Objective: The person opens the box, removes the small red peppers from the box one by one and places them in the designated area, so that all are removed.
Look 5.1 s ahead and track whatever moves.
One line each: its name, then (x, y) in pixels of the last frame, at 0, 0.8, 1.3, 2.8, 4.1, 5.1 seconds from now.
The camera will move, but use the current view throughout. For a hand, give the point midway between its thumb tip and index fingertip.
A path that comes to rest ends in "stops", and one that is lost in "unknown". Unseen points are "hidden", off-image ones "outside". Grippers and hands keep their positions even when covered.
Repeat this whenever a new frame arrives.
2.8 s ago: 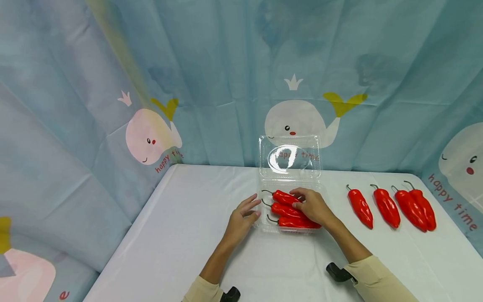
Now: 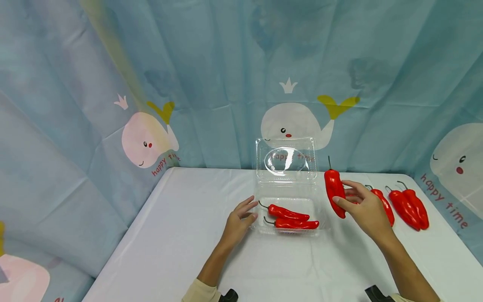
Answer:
red pepper: (335, 192) (352, 199) (363, 199) (374, 230) (373, 247) (371, 247)
right hand: (337, 190) (354, 197) (368, 198) (375, 229) (374, 246) (375, 245)

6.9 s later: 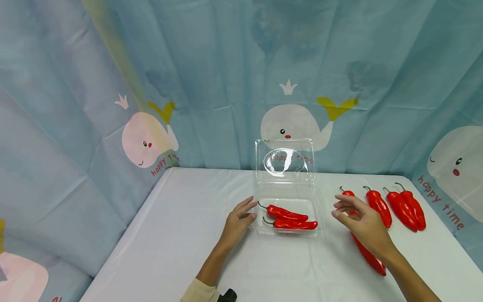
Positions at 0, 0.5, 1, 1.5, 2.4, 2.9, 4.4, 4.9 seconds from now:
red pepper: (286, 214) (286, 214) (286, 214) (286, 214) (284, 213) (284, 213) (291, 204) (300, 203)
right hand: (331, 206) (310, 206) (292, 208) (282, 208) (276, 212) (276, 213) (283, 201) (293, 200)

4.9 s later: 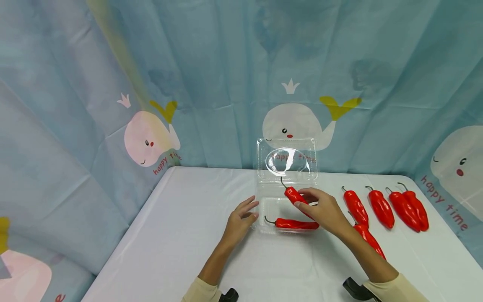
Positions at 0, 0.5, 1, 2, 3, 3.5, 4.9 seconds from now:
red pepper: (302, 203) (316, 206) (336, 210) (376, 226) (398, 249) (403, 256) (400, 256)
right hand: (295, 200) (309, 201) (330, 201) (372, 215) (397, 240) (403, 250) (400, 249)

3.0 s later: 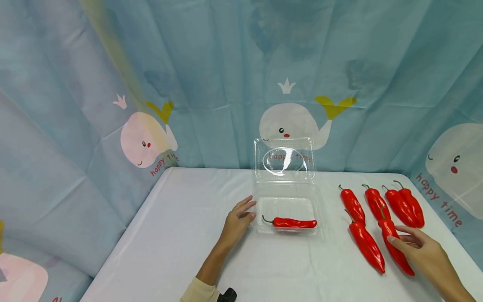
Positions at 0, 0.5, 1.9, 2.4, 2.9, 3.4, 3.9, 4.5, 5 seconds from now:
right hand: (393, 237) (399, 247) (396, 246) (398, 236) (394, 223) (377, 212) (353, 206) (324, 202) (305, 206)

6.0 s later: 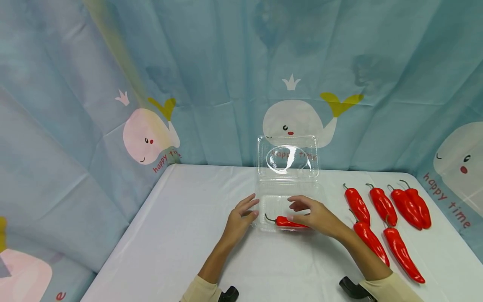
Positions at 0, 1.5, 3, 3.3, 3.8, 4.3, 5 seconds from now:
red pepper: (295, 223) (294, 222) (306, 201) (315, 201) (336, 207) (362, 212) (399, 227)
right hand: (285, 211) (282, 220) (297, 194) (307, 192) (327, 195) (355, 199) (396, 211)

